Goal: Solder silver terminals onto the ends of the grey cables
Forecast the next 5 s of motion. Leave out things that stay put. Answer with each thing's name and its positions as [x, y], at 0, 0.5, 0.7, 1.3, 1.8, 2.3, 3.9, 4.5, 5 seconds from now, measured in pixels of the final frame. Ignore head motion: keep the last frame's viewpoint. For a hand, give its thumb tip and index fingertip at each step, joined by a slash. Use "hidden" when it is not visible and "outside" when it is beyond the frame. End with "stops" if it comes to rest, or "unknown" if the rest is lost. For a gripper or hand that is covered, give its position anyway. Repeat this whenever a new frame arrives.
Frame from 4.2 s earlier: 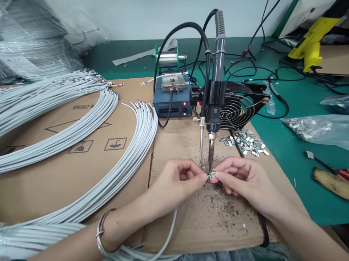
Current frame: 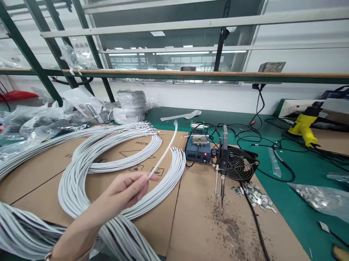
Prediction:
grey cable: [156, 166] [185, 232] outside outside outside outside [209, 259] outside outside

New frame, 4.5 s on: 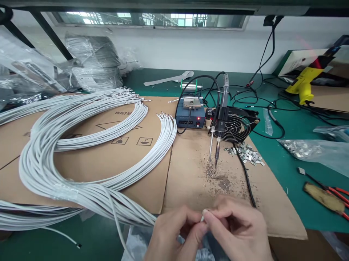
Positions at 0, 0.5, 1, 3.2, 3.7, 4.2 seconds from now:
grey cable: [202, 220] [191, 236] [196, 237] hidden hidden [210, 245]
left hand: [205, 222]/[200, 233] [198, 236]/[195, 252] [202, 238]/[194, 256] unknown
right hand: [205, 212]/[216, 232] [206, 237]/[207, 227] [201, 233]/[204, 246] unknown

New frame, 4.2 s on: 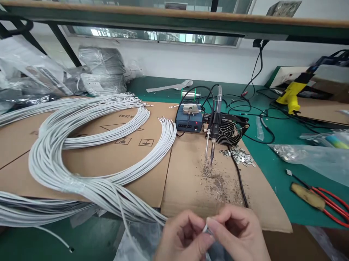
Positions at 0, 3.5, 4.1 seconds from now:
grey cable: [205, 229] [193, 206] [193, 212]
right hand: [211, 216]/[221, 233] [211, 186]/[215, 191] [194, 208]/[204, 211]

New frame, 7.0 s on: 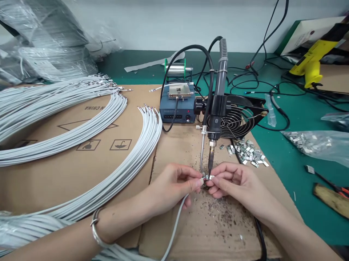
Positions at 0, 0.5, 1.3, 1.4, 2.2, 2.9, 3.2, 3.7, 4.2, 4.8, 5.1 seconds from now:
right hand: [209, 178]/[210, 177] [210, 179]/[210, 179] [211, 178]/[212, 180] [211, 179]/[212, 179] [212, 187]/[212, 180] [212, 185]/[212, 181] [212, 180]/[211, 180] stops

